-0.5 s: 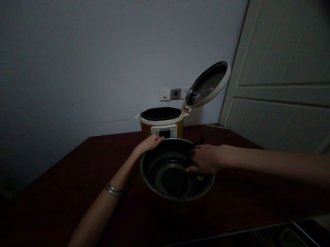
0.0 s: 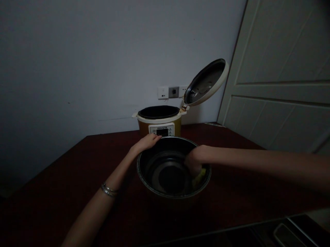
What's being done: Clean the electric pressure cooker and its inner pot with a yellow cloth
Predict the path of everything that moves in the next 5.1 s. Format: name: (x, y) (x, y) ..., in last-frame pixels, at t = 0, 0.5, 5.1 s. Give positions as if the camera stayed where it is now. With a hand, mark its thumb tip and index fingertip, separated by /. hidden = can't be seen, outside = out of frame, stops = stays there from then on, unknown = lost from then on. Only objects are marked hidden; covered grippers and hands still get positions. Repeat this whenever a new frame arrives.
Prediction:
yellow cloth: (178, 180) (159, 185) hidden

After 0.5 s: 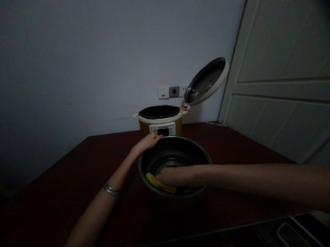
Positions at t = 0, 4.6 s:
right hand: (156, 180)/(156, 186) (183, 195)/(187, 201)

